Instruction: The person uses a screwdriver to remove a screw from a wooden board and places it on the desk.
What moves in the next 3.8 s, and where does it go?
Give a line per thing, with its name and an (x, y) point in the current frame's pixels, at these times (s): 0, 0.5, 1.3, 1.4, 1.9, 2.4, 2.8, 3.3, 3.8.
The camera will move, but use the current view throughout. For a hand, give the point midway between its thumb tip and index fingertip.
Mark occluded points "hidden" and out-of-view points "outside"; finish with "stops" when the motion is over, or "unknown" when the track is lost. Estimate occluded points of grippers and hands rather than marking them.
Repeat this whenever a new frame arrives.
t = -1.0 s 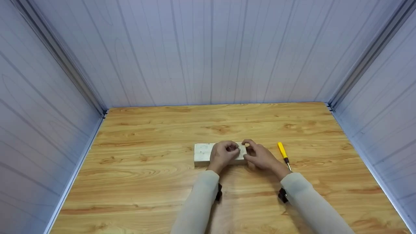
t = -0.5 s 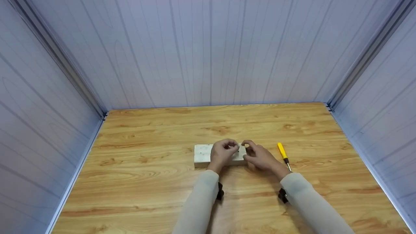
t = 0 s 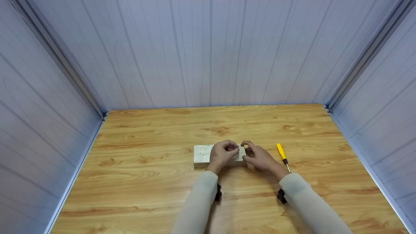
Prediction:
small metal screw: (238, 148) (235, 145) (214, 141) (211, 142) (196, 145) (183, 151) (180, 155) hidden hidden
left hand: (236, 147) (233, 145) (212, 141) (209, 141) (195, 144) (182, 151) (178, 154) stops

